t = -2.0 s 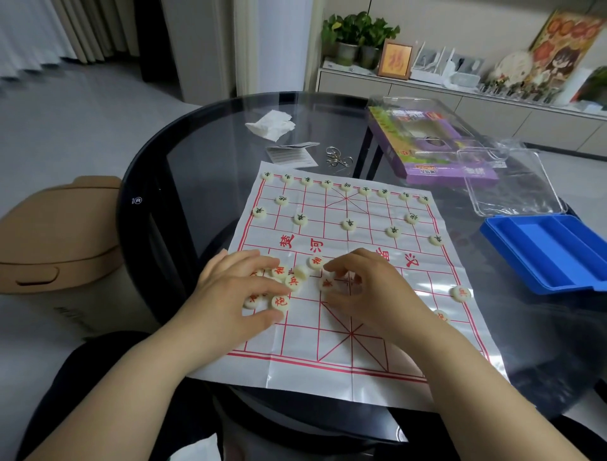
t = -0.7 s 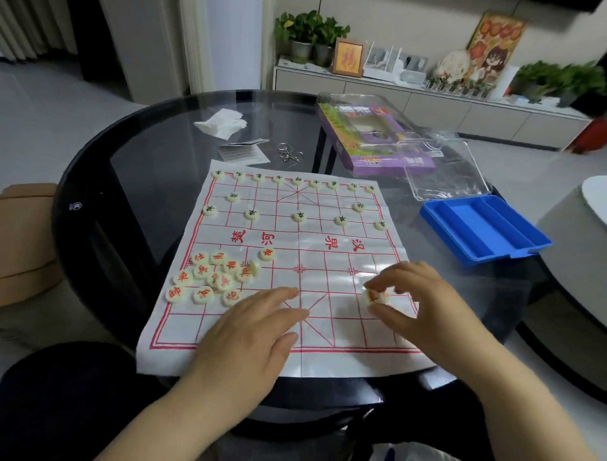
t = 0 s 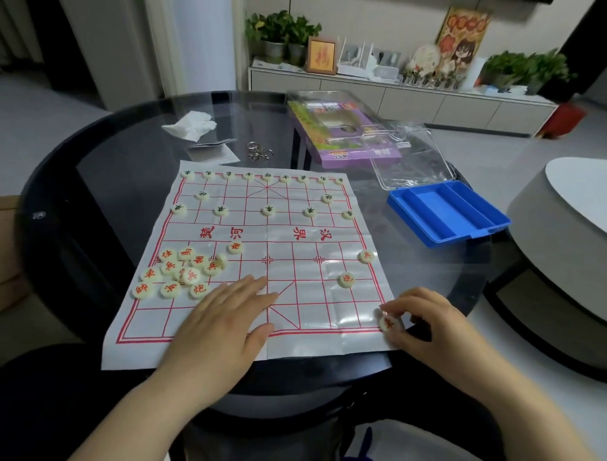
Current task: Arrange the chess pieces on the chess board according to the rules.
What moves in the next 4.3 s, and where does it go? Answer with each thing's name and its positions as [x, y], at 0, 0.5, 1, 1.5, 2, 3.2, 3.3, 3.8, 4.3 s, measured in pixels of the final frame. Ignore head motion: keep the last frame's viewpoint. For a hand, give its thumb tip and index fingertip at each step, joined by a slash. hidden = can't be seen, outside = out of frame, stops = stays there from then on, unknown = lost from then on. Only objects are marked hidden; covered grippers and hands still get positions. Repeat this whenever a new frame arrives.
red chariot chess piece: [389, 323] [383, 322] [377, 321] [371, 320] stops
red advisor chess piece: [235, 247] [235, 247] [236, 244] [288, 234] [327, 326] [288, 322] stops
red elephant chess piece: [221, 260] [221, 260] [221, 260] [221, 260] [221, 260] [221, 260] [221, 260] [240, 261] [237, 259]
left hand: [261, 328]/[288, 267] [163, 273]/[169, 254] [159, 276]/[157, 244] [172, 280]/[179, 269] [242, 329]/[248, 320] [191, 273]/[189, 241] [203, 283]/[195, 247] [200, 282]/[195, 249] [196, 284]/[194, 248]
right hand: [375, 327]/[366, 309] [253, 267]/[240, 245] [231, 240]/[218, 234] [278, 242]/[284, 234] [316, 332]/[318, 329] [221, 252]/[208, 227] [214, 256]/[202, 234] [230, 265]/[243, 258] [222, 261]/[228, 238]

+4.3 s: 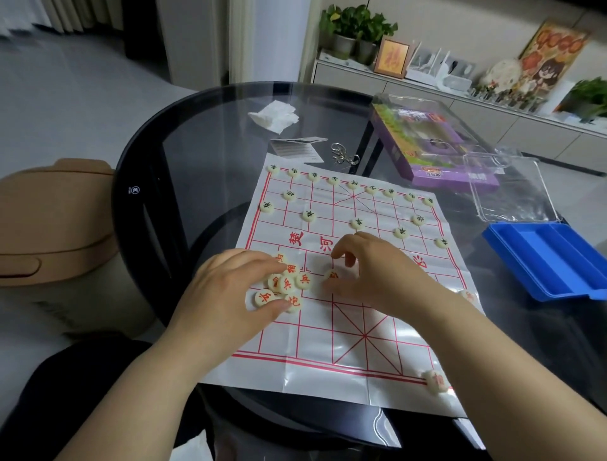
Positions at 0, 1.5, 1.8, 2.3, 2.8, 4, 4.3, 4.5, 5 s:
red elephant chess piece: [332, 277] [442, 377] [424, 364] stops
red soldier chess piece: [265, 298] [265, 298] [265, 298] [265, 298] [265, 298] [245, 271] [246, 271] [247, 271] [382, 279]
red cannon chess piece: [292, 302] [292, 302] [292, 302] [294, 299] [293, 277] [268, 270] stops
left hand: [292, 298]/[293, 257] [285, 287]/[288, 259] [269, 276]/[270, 249] [259, 301]/[256, 260] [250, 273]/[257, 239] [256, 270]/[245, 226] [263, 262]/[252, 226] [261, 265]/[257, 234] [388, 274]/[412, 229]
right hand: [317, 275]/[320, 249] [421, 368]/[404, 338] [416, 351]/[433, 334] [282, 294]/[287, 270] [281, 272]/[281, 253] [271, 261]/[269, 236] [359, 257]/[343, 243] [389, 259]/[373, 241] [473, 270]/[468, 256]

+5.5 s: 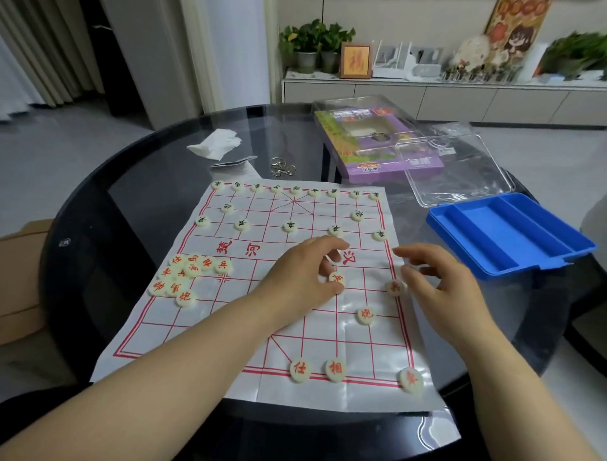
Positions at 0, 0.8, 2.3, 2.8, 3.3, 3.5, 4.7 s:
red soldier chess piece: [223, 265] [223, 265] [223, 265] [239, 264] [282, 234] [287, 275] hidden
left hand: [345, 278]/[352, 236] [164, 286]/[165, 267] [187, 296]/[174, 258] [186, 303]/[168, 254] [190, 301]/[170, 250] [196, 309]/[174, 256] [207, 269]/[201, 245]
right hand: [397, 263]/[386, 247] [328, 279]/[319, 260] [322, 284]/[316, 259] [217, 265]/[214, 240] [267, 236]/[263, 222] [273, 273]/[268, 260] [203, 272]/[204, 259]

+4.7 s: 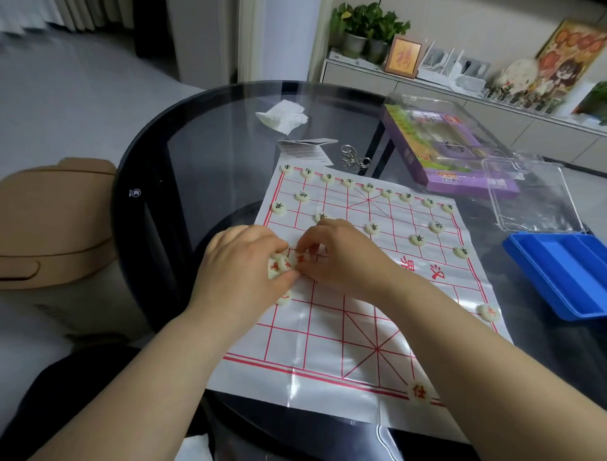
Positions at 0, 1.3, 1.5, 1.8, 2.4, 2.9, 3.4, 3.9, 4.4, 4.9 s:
red elephant chess piece: [301, 259] [307, 368] stops
red soldier chess piece: [289, 259] [289, 259] [289, 259] [289, 259] [288, 258] [361, 243] [319, 274] stops
red horse chess piece: [281, 248] [281, 248] [281, 248] [281, 248] [281, 248] [281, 248] [281, 248] [281, 248] [281, 248] [337, 270]
red cannon chess piece: [284, 298] [284, 298] [284, 298] [284, 298] [284, 298] [281, 292] [276, 293] [271, 305] [256, 307] [259, 308]
left hand: [302, 256]/[292, 228] [266, 401]/[279, 311] [263, 403]/[278, 310] [274, 339]/[273, 300] [290, 284]/[283, 217] [291, 288]/[302, 243] [291, 292]/[303, 264] [289, 306]/[301, 281] [287, 334]/[302, 298] [272, 314]/[273, 290]
right hand: [292, 257]/[288, 242] [285, 362]/[276, 331] [282, 367]/[277, 328] [302, 341]/[296, 307] [279, 252]/[274, 236] [351, 241]/[341, 224] [314, 272]/[296, 249] [307, 259]/[297, 233] [275, 247]/[266, 230] [322, 272]/[325, 262]

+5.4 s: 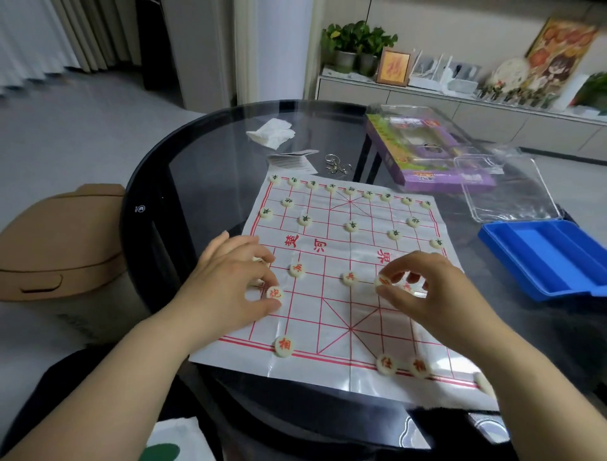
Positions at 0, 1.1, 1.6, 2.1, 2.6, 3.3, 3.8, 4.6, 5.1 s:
red horse chess piece: [383, 282] [326, 331] [320, 340] [248, 341] stops
red soldier chess piece: [259, 262] [259, 262] [259, 262] [259, 262] [259, 262] [260, 257] [287, 244] [250, 256] [245, 259]
red advisor chess piece: [249, 249] [249, 249] [249, 249] [249, 249] [249, 249] [249, 249] [249, 249] [249, 249] [233, 238]
red general chess piece: [232, 274] [232, 274] [232, 274] [232, 274] [232, 274] [230, 272] [227, 272] [205, 268] [211, 279]
red cannon chess piece: [275, 294] [263, 284] stops
left hand: [296, 296]/[287, 279] [258, 342]/[261, 320] [260, 334]/[264, 320] [232, 383]/[244, 302] [237, 283]/[236, 261] [240, 265]/[238, 234] [238, 266]/[234, 238] [209, 264]/[211, 230] [217, 271]/[218, 230]
right hand: [368, 282]/[375, 274] [317, 328]/[309, 291] [302, 336]/[302, 317] [230, 331]/[236, 308] [266, 288]/[260, 266] [251, 257]/[255, 243] [278, 244]/[283, 236] [242, 255]/[246, 243] [227, 233]/[222, 220]

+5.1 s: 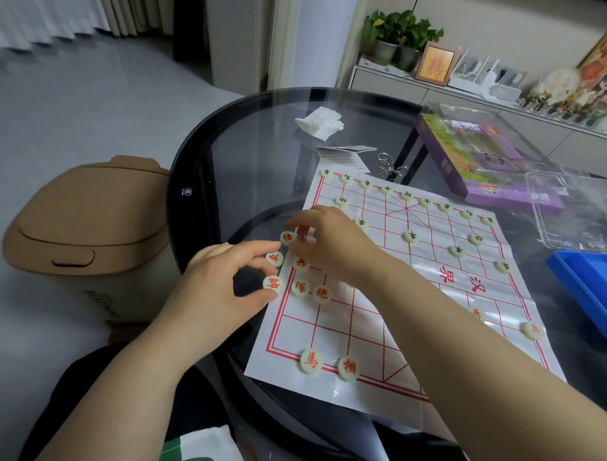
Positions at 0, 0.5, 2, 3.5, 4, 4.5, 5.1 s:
red advisor chess piece: [288, 238] [317, 234] [391, 382] stops
red general chess piece: [272, 283] [296, 305] [284, 322] [422, 391] stops
red chariot chess piece: [274, 258] [274, 258] [274, 258] [276, 259] [270, 263] [283, 295] [278, 348]
left hand: [278, 275]/[283, 229] [304, 307]/[317, 269] [294, 330]/[324, 305] [281, 255]/[275, 217] [276, 261]/[281, 217] [288, 298]/[300, 243] [278, 356]/[301, 307]
right hand: [284, 231]/[277, 215] [300, 232]/[302, 221] [355, 379]/[345, 359] [382, 327]/[364, 288] [299, 257]/[289, 240] [307, 253]/[299, 238] [321, 281]/[310, 263]

